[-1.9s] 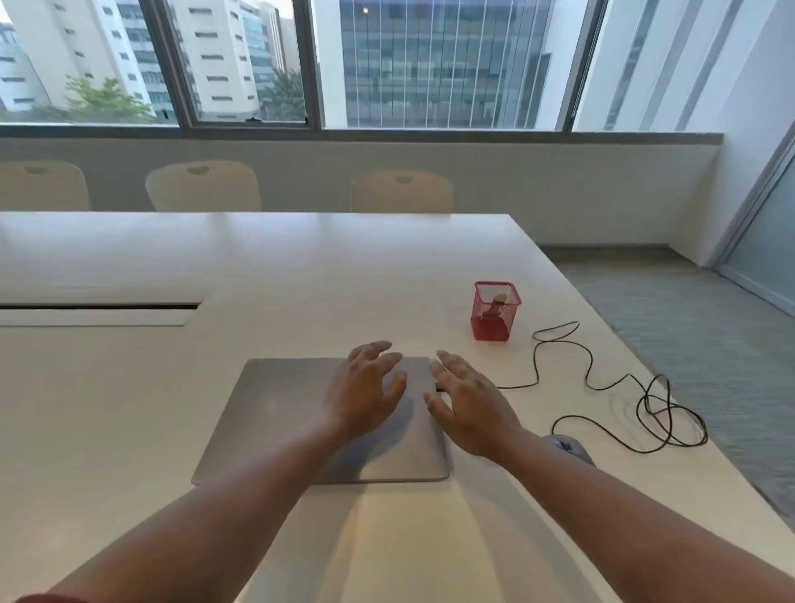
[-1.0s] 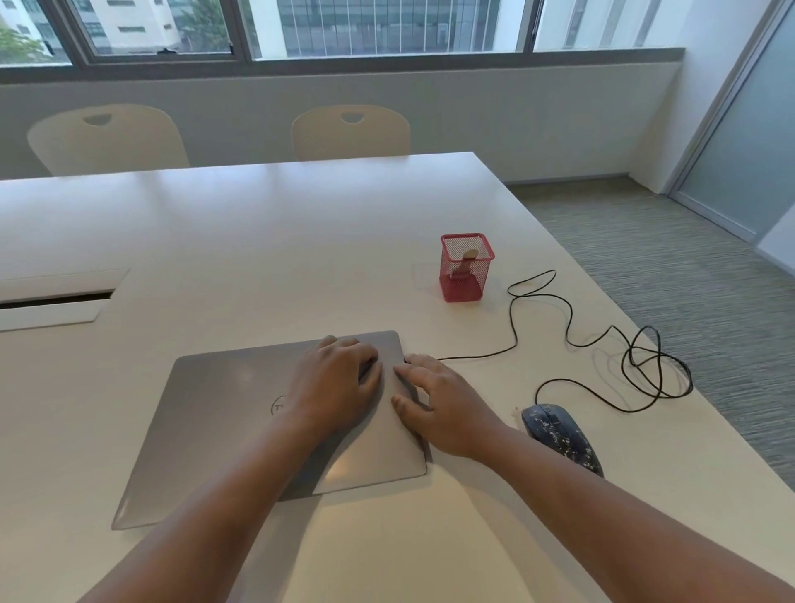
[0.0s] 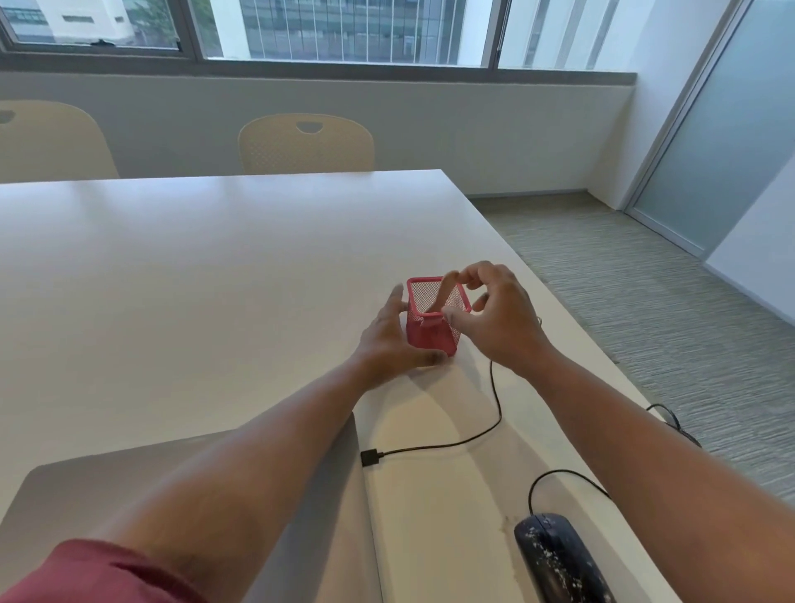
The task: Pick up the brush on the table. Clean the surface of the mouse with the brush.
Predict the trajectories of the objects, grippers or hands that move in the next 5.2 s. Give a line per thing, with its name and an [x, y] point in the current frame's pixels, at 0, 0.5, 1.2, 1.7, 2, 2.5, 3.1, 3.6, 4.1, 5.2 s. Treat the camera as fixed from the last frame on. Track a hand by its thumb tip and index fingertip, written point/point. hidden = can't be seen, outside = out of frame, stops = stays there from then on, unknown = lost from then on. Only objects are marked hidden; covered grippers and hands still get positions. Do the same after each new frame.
wooden brush with pink bristles: [439, 301] [437, 302] [457, 278] [522, 303] [592, 399] [684, 545] [711, 570] outside outside outside
black wired computer mouse: [565, 573] [565, 573] [565, 573] [565, 573] [565, 573] [565, 573] [581, 594] outside outside outside
left hand: [441, 357]/[403, 289] [439, 355]/[417, 305] [442, 355]/[414, 301] [457, 380]/[395, 282] [522, 530]/[461, 384] outside/[536, 472] outside/[552, 478] outside/[695, 602] unknown
right hand: [445, 310]/[460, 283] [448, 292]/[460, 287] [476, 266]/[474, 253] [549, 287]/[562, 270] [643, 365]/[658, 358] [743, 541]/[712, 513] [736, 563]/[723, 538] outside outside outside

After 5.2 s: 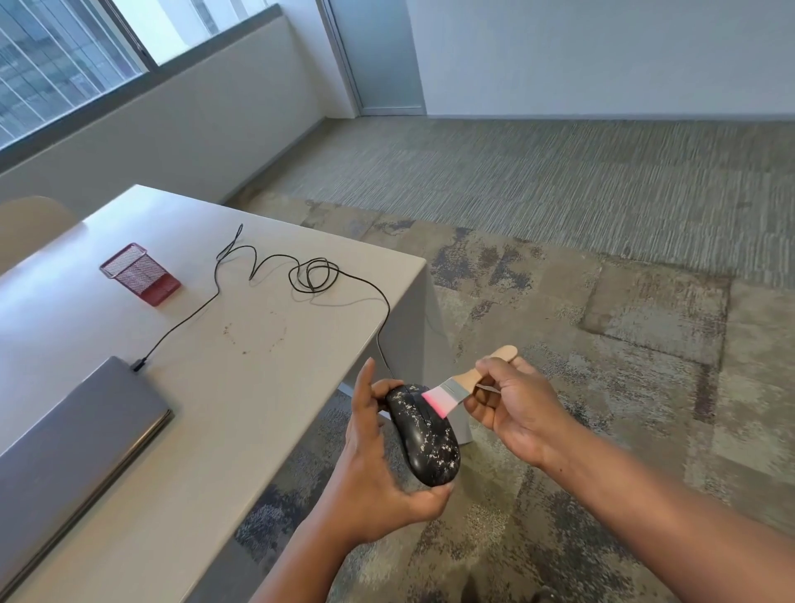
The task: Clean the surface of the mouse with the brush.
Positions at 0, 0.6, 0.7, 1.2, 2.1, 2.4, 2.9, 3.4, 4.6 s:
wooden brush with pink bristles: [471, 379] [455, 351] [449, 353] [452, 348] [476, 367] [481, 378] [493, 388] [456, 416] [455, 413]
black wired computer mouse: [424, 434] [423, 443] [425, 446] [426, 451] [423, 444] [424, 447] [418, 443] [413, 433] [409, 424]
left hand: [449, 491]/[375, 362] [450, 500]/[372, 371] [451, 505]/[373, 373] [456, 508]/[370, 380] [455, 502]/[373, 380] [457, 504]/[375, 384] [457, 503]/[378, 380] [454, 490]/[373, 373] [451, 475]/[368, 365]
right hand: [474, 367]/[479, 364] [458, 336]/[464, 328] [452, 335]/[456, 325] [455, 330]/[460, 320] [478, 352]/[495, 340] [483, 365]/[498, 353] [494, 374]/[505, 361] [460, 398]/[473, 382] [457, 404]/[461, 395]

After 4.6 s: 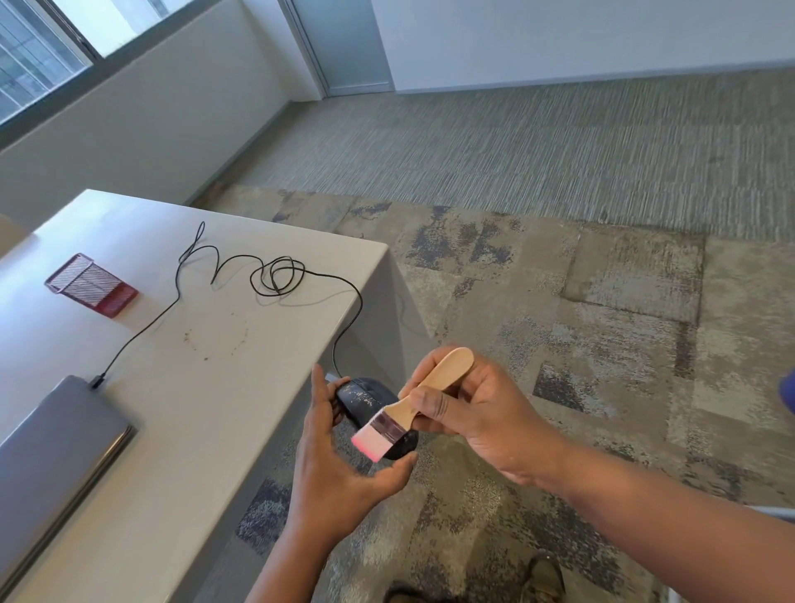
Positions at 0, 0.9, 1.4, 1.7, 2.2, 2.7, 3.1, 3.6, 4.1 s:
wooden brush with pink bristles: [410, 405] [463, 372] [436, 394] [460, 385] [446, 391] [424, 383] [394, 407] [373, 381] [401, 405]
left hand: [416, 466]/[327, 361] [413, 464]/[330, 359] [416, 459]/[332, 361] [417, 470]/[331, 363] [416, 466]/[333, 365] [419, 470]/[325, 359] [418, 468]/[310, 358] [428, 464]/[305, 352] [419, 456]/[300, 347]
right hand: [412, 396]/[414, 386] [454, 370]/[459, 364] [438, 380]/[442, 366] [458, 375]/[465, 364] [455, 374]/[458, 366] [430, 364]/[432, 359] [385, 397]/[384, 386] [363, 381]/[366, 381] [385, 398]/[383, 399]

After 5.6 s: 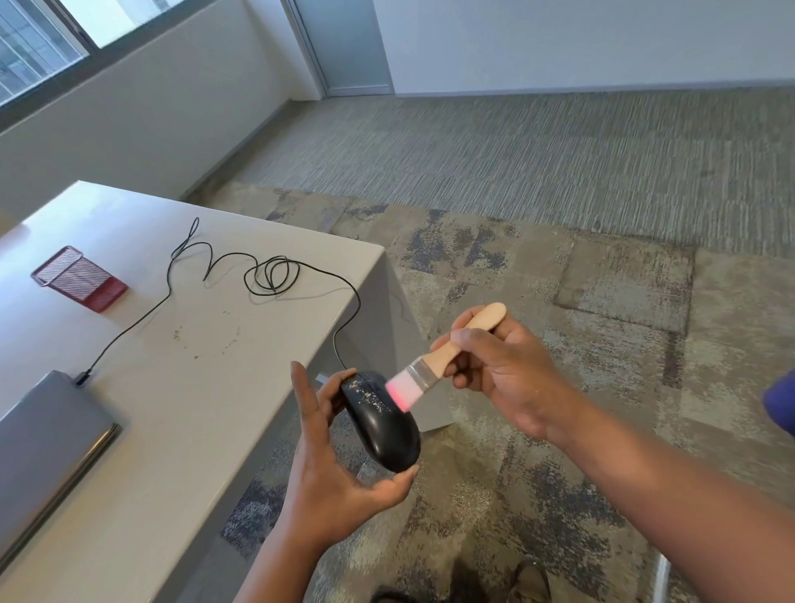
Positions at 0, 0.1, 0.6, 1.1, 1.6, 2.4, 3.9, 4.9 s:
wooden brush with pink bristles: [445, 356] [419, 340] [401, 345] [418, 367] [454, 371] [403, 357] [403, 347] [401, 358]
right hand: [445, 333]/[449, 332] [428, 320]/[431, 324] [395, 331]/[417, 327] [415, 349]/[431, 340] [445, 356]/[461, 350] [405, 333]/[415, 320] [403, 341]/[415, 330] [402, 355]/[405, 342]

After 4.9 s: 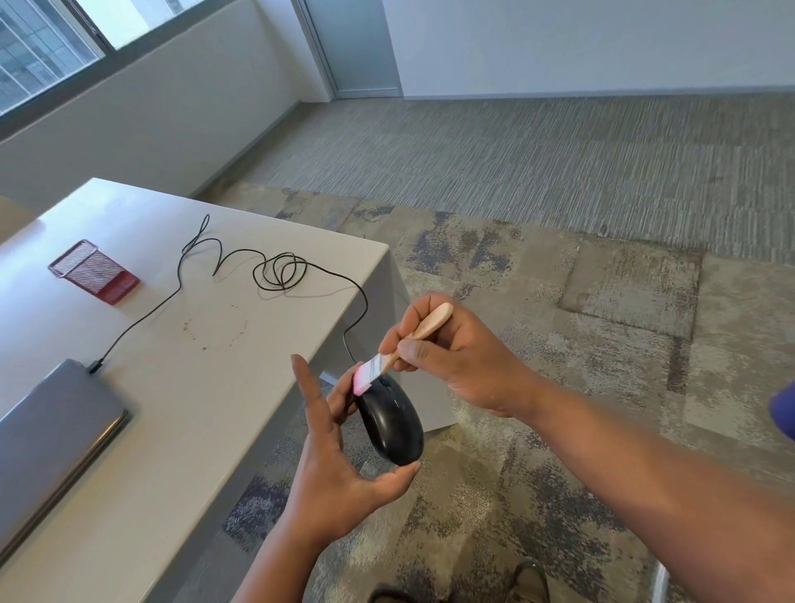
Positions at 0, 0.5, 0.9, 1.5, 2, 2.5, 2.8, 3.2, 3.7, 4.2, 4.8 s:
wooden brush with pink bristles: [401, 349] [409, 369] [383, 362] [420, 337] [379, 340] [384, 338] [379, 341] [377, 363] [379, 363] [386, 364] [380, 345]
left hand: [421, 467]/[300, 355] [421, 467]/[310, 353] [418, 462]/[303, 352] [422, 461]/[316, 347] [423, 460]/[316, 347] [424, 465]/[312, 353] [423, 467]/[306, 355] [425, 468]/[313, 351] [425, 461]/[324, 345] [424, 459]/[327, 343] [427, 457]/[335, 338]
right hand: [403, 347]/[405, 334] [408, 363]/[396, 346] [378, 359]/[374, 346] [417, 329]/[409, 315] [372, 333]/[381, 335] [369, 320]/[371, 314] [372, 335]/[369, 311] [364, 361]/[368, 342] [363, 358]/[371, 340] [370, 363]/[380, 346] [369, 351]/[373, 335]

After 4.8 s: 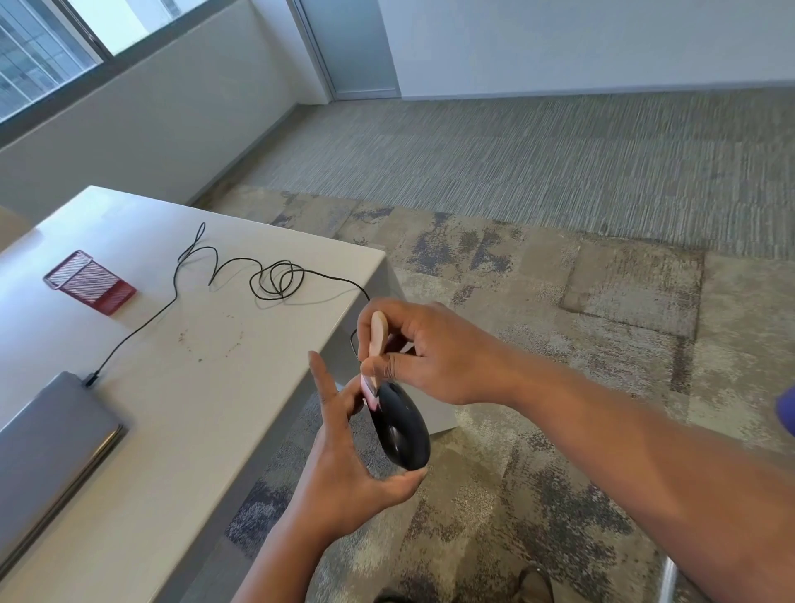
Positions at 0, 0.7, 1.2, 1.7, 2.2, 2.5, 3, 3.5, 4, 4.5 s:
wooden brush with pink bristles: [375, 361] [389, 392] [440, 350] [428, 373] [447, 338] [425, 316] [417, 338] [439, 339] [423, 340] [424, 334]
black wired computer mouse: [399, 424] [386, 418] [373, 401] [373, 392] [380, 393] [389, 397] [384, 399] [382, 397] [382, 400] [384, 408]
left hand: [426, 472]/[329, 352] [416, 468]/[306, 353] [406, 453]/[315, 347] [411, 445]/[335, 342] [416, 446]/[344, 341] [426, 453]/[350, 341] [421, 454]/[346, 341] [419, 453]/[341, 339] [419, 458]/[340, 343] [424, 467]/[342, 348]
right hand: [363, 367]/[368, 350] [378, 381]/[381, 364] [446, 337]/[448, 323] [440, 360]/[438, 344] [450, 325]/[457, 312] [426, 303]/[433, 287] [414, 329]/[410, 308] [434, 325]/[430, 309] [418, 334]/[428, 314] [420, 331]/[429, 311]

